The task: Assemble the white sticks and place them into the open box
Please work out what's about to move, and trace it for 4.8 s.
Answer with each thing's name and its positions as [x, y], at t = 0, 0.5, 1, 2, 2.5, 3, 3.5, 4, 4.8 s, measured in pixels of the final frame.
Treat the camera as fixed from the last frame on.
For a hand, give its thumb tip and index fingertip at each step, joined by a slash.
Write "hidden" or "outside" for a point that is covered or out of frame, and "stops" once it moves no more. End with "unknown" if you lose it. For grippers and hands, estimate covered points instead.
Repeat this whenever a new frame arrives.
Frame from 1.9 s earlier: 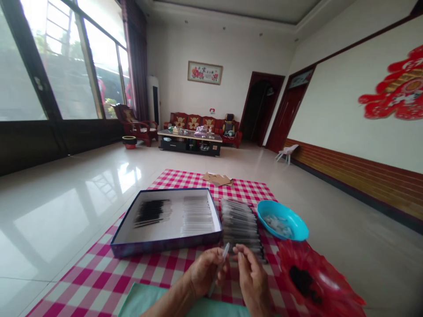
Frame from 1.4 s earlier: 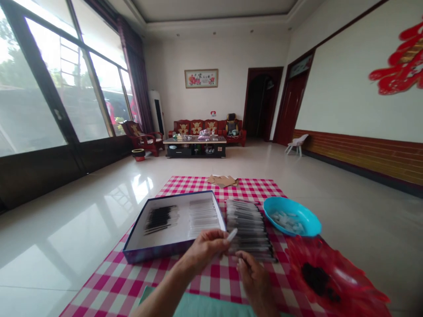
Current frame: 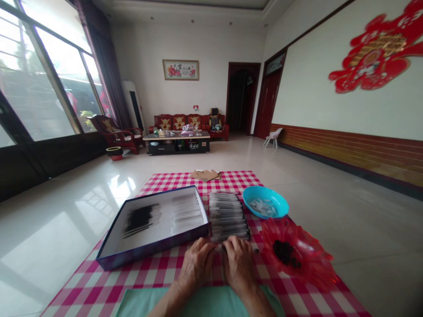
translucent white pen barrel: [220, 247] [217, 240] [208, 246] [194, 246] [193, 249] [193, 251] [193, 252] [193, 249] [197, 247]
left hand: [212, 250]/[217, 249] [206, 242]/[211, 240] [215, 251]/[219, 248] [212, 248]/[214, 250] [212, 248]/[213, 251] [213, 248]/[212, 253] stops
right hand: [228, 251]/[222, 249] [225, 244]/[225, 234] [227, 241]/[227, 240] [222, 243]/[220, 239] [222, 242]/[220, 238] [222, 242]/[220, 240] [221, 242]/[219, 242] [220, 242]/[220, 240] [225, 241]/[223, 240]

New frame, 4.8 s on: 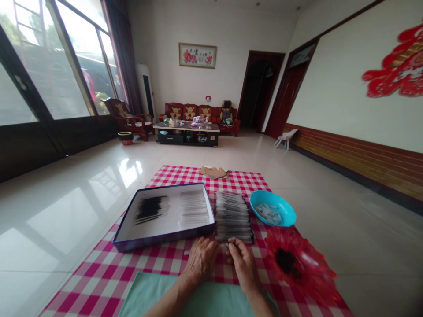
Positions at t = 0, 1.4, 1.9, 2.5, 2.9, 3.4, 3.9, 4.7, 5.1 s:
translucent white pen barrel: [206, 249] [204, 252] [200, 253] [205, 260] [151, 210] [138, 214] [157, 215] [207, 252] [213, 254]
thin black pen refill: hidden hidden [254, 244] [229, 253] [168, 210] hidden hidden hidden hidden
left hand: [216, 247]/[216, 253] [220, 254]/[215, 260] [215, 247]/[214, 252] [219, 259]/[218, 262] [166, 212]/[166, 213] [157, 216]/[155, 213] [174, 215]/[176, 217] [200, 233]/[207, 247] [204, 247]/[205, 241]
right hand: [230, 243]/[228, 240] [228, 253]/[225, 255] [272, 242]/[271, 241] [246, 247]/[244, 245] [230, 249]/[229, 244] [229, 251]/[227, 246] [229, 252]/[225, 248] [226, 257]/[222, 251] [230, 253]/[229, 254]

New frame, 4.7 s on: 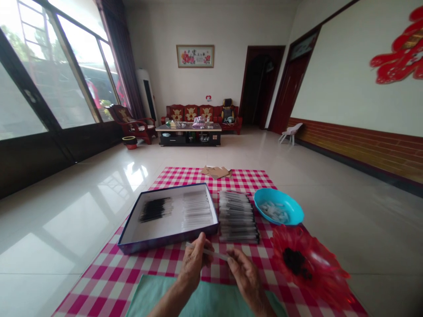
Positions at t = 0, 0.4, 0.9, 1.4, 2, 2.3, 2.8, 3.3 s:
translucent white pen barrel: [211, 254] [217, 256] [221, 252] [224, 255] [227, 259] [226, 251] [227, 252] [231, 257]
left hand: [204, 234]/[212, 249] [208, 249]/[209, 242] [224, 254]/[227, 256] [226, 255]/[225, 260] [229, 258]/[227, 263] [223, 252]/[225, 256] [227, 252]/[231, 257] [233, 256]/[230, 270]
right hand: [230, 259]/[226, 252] [235, 254]/[233, 255] [235, 248]/[234, 253] [236, 249]/[234, 246] [238, 249]/[234, 244] stops

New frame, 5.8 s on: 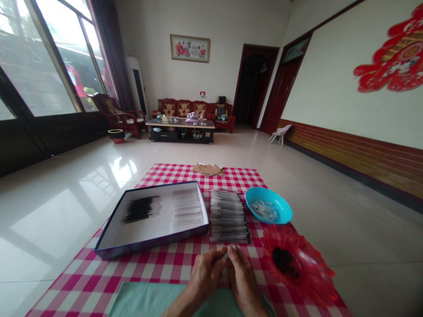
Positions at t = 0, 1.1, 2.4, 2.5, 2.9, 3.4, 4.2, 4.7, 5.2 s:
translucent white pen barrel: [221, 259] [212, 257] [184, 212] [185, 214] [189, 213] hidden hidden hidden hidden
translucent white pen barrel: hidden [229, 242] [229, 242] [229, 242] [229, 242] [229, 242] [226, 241] [223, 244] [221, 245]
left hand: [225, 259]/[226, 263] [215, 248]/[219, 249] [188, 209]/[191, 208] [188, 212]/[191, 211] [189, 212]/[192, 212] [205, 224]/[207, 225] [216, 249]/[222, 249] [217, 247]/[222, 245] [217, 249]/[222, 243]
right hand: [233, 248]/[229, 248] [265, 205]/[265, 205] [224, 249]/[220, 246] [225, 249]/[220, 246] [226, 249]/[220, 246] [237, 247]/[231, 234] [235, 246]/[229, 241] [229, 246]/[228, 237] [232, 245]/[230, 243]

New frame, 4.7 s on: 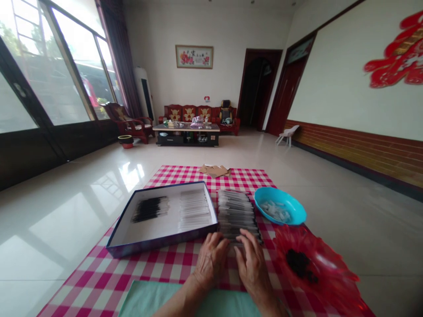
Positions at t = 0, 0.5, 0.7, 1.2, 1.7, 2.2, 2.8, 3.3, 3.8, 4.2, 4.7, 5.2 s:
translucent white pen barrel: [233, 244] [231, 245] [216, 253] [214, 257] [213, 254] [213, 249] [212, 248] [212, 248] [212, 248] [213, 248] [212, 251] [209, 252]
left hand: [226, 246]/[232, 245] [227, 248]/[232, 243] [228, 253]/[233, 251] [230, 253]/[229, 259] [228, 249]/[228, 255] [228, 248]/[229, 252] stops
right hand: [240, 246]/[238, 237] [243, 245]/[240, 243] [239, 246]/[235, 246] [238, 246]/[236, 247] [238, 246]/[236, 241] [236, 247]/[234, 243] [236, 246]/[233, 241] [235, 245]/[234, 242] [235, 244]/[234, 243] [235, 245]/[234, 238] [240, 247]/[237, 241] [296, 252]/[290, 245]

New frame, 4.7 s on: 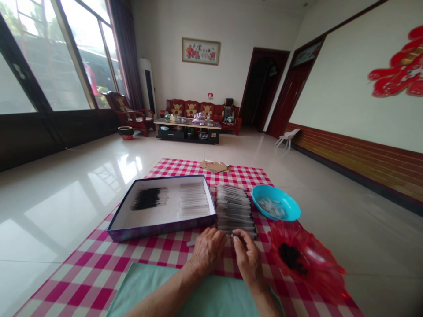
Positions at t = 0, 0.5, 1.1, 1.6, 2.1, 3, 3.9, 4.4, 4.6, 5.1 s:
translucent white pen barrel: [209, 240] [206, 240] [209, 243] [206, 242] [203, 245] hidden [222, 235] [221, 240] stops
thin black pen refill: hidden hidden [231, 240] [243, 241] [244, 241] hidden hidden hidden hidden hidden
left hand: [224, 237]/[224, 241] [224, 238]/[224, 241] [227, 243]/[230, 242] [225, 246]/[233, 240] [232, 244]/[230, 248] unknown
right hand: [235, 237]/[233, 232] [288, 244]/[283, 238] [234, 242]/[230, 240] [268, 235]/[264, 234] [266, 237]/[261, 236] [230, 240]/[226, 235] [239, 236]/[230, 236] [236, 236]/[233, 235] stops

